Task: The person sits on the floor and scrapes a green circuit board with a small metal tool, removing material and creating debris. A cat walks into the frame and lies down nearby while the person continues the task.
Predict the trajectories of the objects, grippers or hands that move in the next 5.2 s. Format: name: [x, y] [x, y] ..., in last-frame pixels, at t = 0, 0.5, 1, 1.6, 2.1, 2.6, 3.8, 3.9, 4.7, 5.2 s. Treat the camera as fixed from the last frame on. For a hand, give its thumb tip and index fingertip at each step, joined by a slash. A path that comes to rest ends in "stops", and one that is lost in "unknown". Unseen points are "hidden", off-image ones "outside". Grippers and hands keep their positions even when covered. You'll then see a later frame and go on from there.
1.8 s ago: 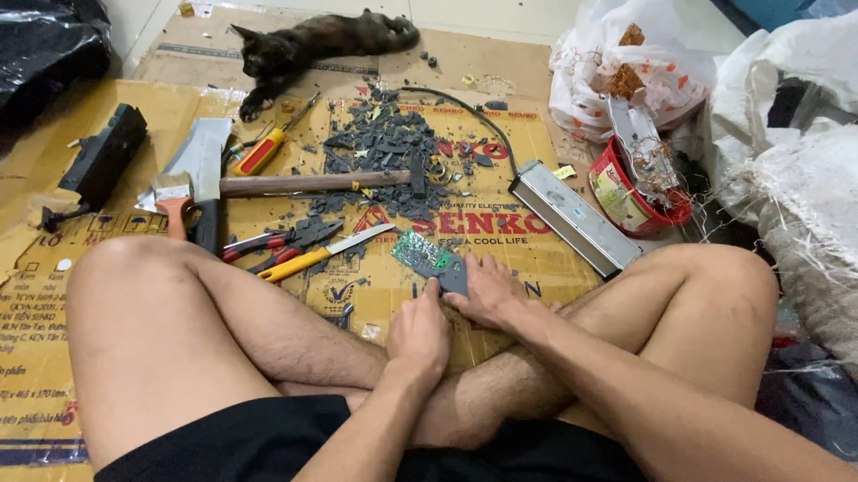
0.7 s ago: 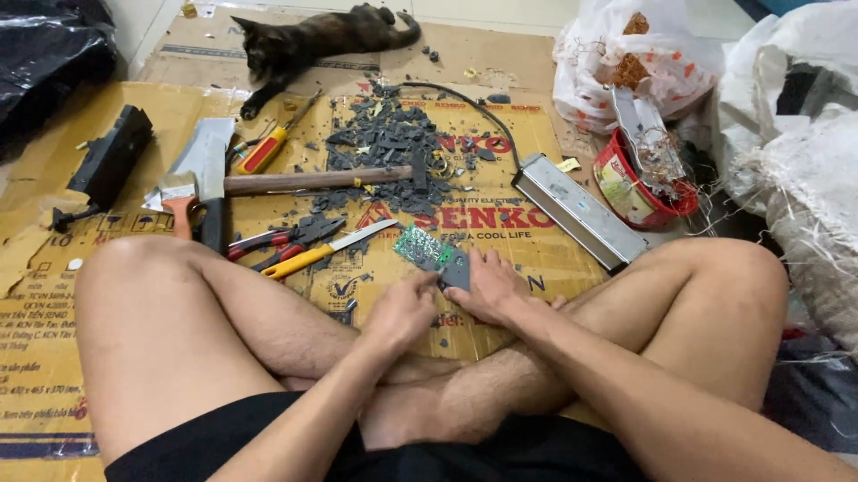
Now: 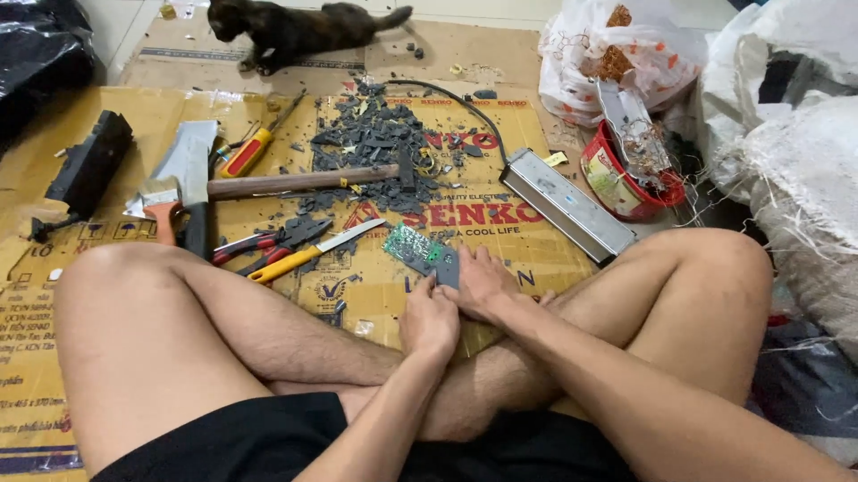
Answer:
green circuit board with gray coating: [424, 254] [423, 255] [426, 252] [425, 256] [418, 266] [419, 271] [420, 270] [421, 270] [419, 267] [413, 265]
left hand: [437, 288]/[438, 279] [441, 283]/[443, 277] [434, 295]/[439, 281] [429, 291]/[430, 277] [413, 296]/[424, 288] [409, 301]/[424, 294] [420, 299]/[428, 284] [421, 300]/[429, 285] [422, 295]/[432, 281] [400, 300]/[412, 299]
right hand: [441, 289]/[463, 254] [437, 289]/[463, 255] [439, 286]/[465, 254] [440, 291]/[463, 259] [438, 295]/[450, 256] [446, 298]/[449, 256] [443, 294]/[449, 253] [442, 298]/[450, 257] [441, 295]/[452, 256] [429, 287]/[438, 242]

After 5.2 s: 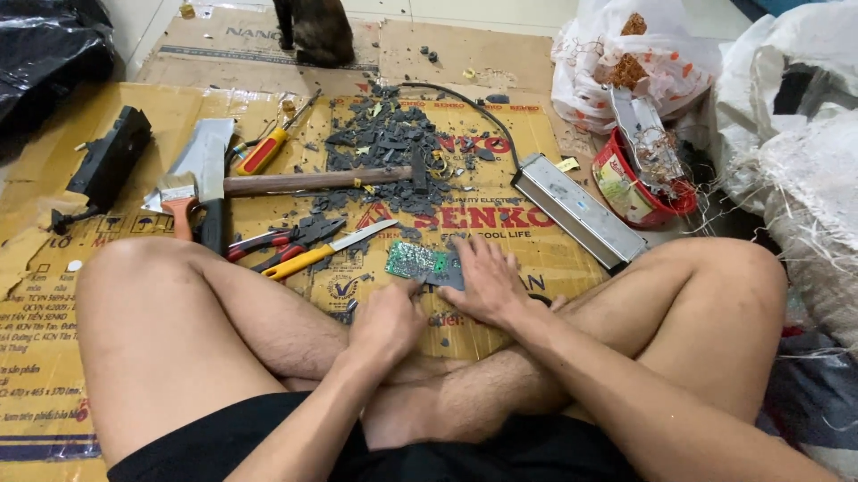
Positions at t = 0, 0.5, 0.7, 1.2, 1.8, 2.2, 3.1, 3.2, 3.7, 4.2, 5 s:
left hand: [414, 299]/[425, 298] [410, 295]/[418, 296] [409, 295]/[421, 298] [410, 305]/[418, 299] [415, 293]/[420, 287] [406, 287]/[408, 281] [409, 290]/[417, 279] [412, 284]/[421, 279] [401, 290]/[414, 291] [413, 292]/[421, 290] [393, 292]/[406, 286]
right hand: [443, 287]/[453, 243] [434, 282]/[449, 255] stops

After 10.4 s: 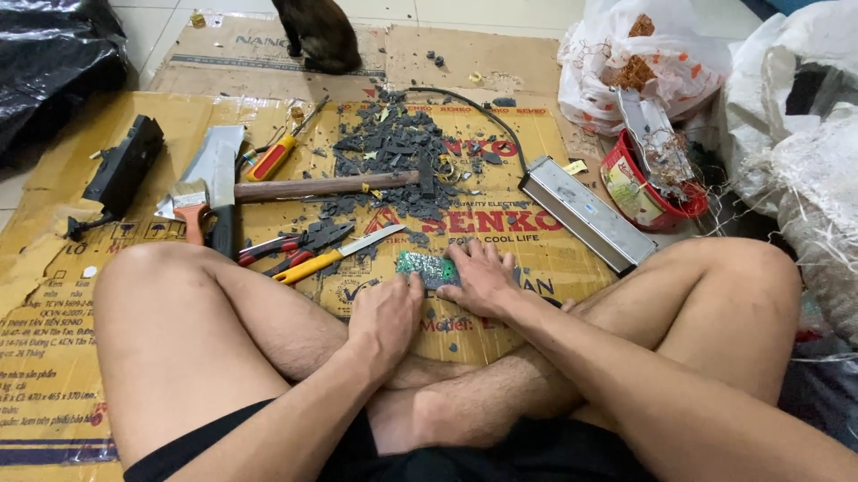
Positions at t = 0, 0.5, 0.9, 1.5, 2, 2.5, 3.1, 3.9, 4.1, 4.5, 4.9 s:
left hand: [398, 297]/[410, 277] [402, 305]/[415, 307] [418, 302]/[426, 293] [434, 297]/[436, 288] [436, 303]/[442, 296] [435, 302]/[441, 294] [439, 292]/[442, 284] [434, 304]/[435, 297] [439, 305]/[438, 298] [431, 311]/[436, 302] [430, 313]/[438, 301]
right hand: [441, 290]/[447, 259] [440, 289]/[447, 258] [442, 289]/[447, 259] [441, 286]/[446, 257] [442, 285]/[447, 256] [444, 286]/[448, 256] [446, 283]/[452, 253] [436, 266]/[452, 255] [440, 274]/[454, 257] [447, 278]/[448, 256] [449, 280]/[449, 258]

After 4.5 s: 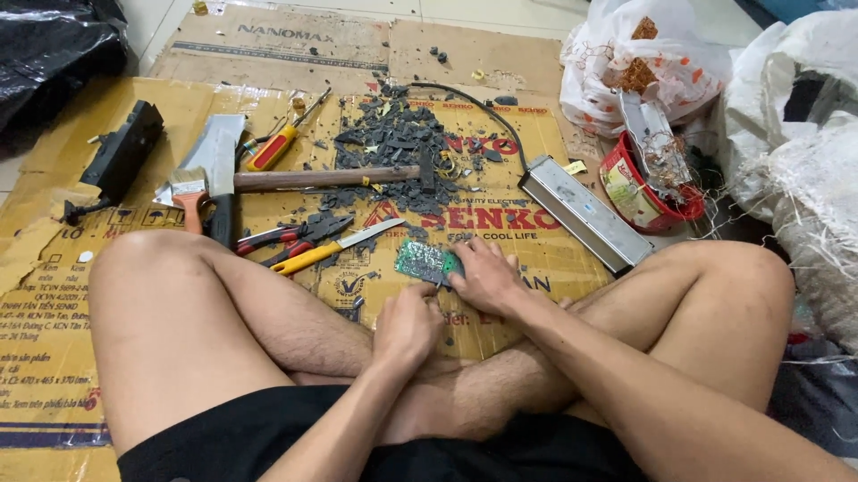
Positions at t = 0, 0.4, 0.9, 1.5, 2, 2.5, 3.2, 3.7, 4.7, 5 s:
right hand: [450, 275]/[451, 254] [452, 277]/[452, 255] [455, 264]/[459, 252] [430, 312]/[461, 268] [432, 312]/[463, 277] [429, 309]/[463, 284] [436, 312]/[463, 276] [446, 299]/[458, 272] [450, 308]/[459, 272] [439, 303]/[459, 272]

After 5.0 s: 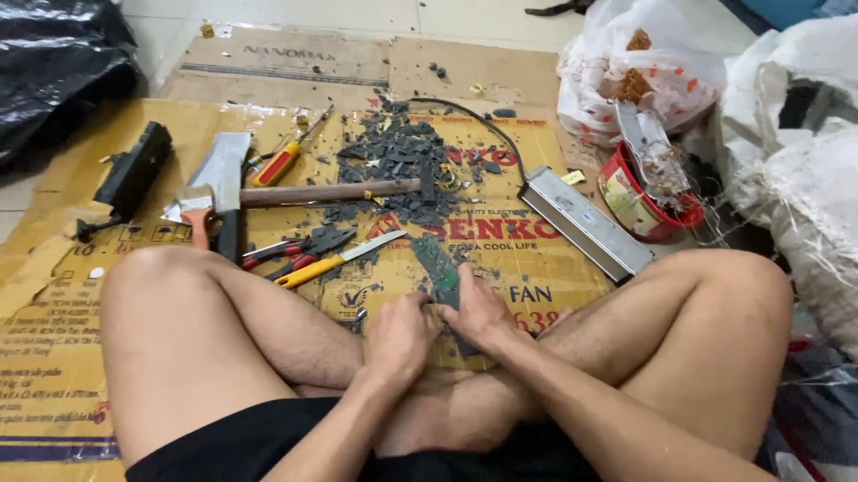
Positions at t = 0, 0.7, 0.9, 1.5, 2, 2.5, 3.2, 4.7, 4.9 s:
left hand: [425, 312]/[433, 313] [427, 317]/[434, 316] [439, 310]/[441, 320] [435, 310]/[438, 318] [426, 316]/[435, 310] [440, 304]/[439, 308] [459, 283]/[451, 302] [421, 302]/[423, 296] [418, 302]/[427, 294]
right hand: [439, 312]/[459, 281] [445, 311]/[459, 284] [454, 317]/[460, 293] [462, 315]/[466, 286] [444, 311]/[464, 278] [459, 262]/[464, 284] [450, 311]/[462, 282] stops

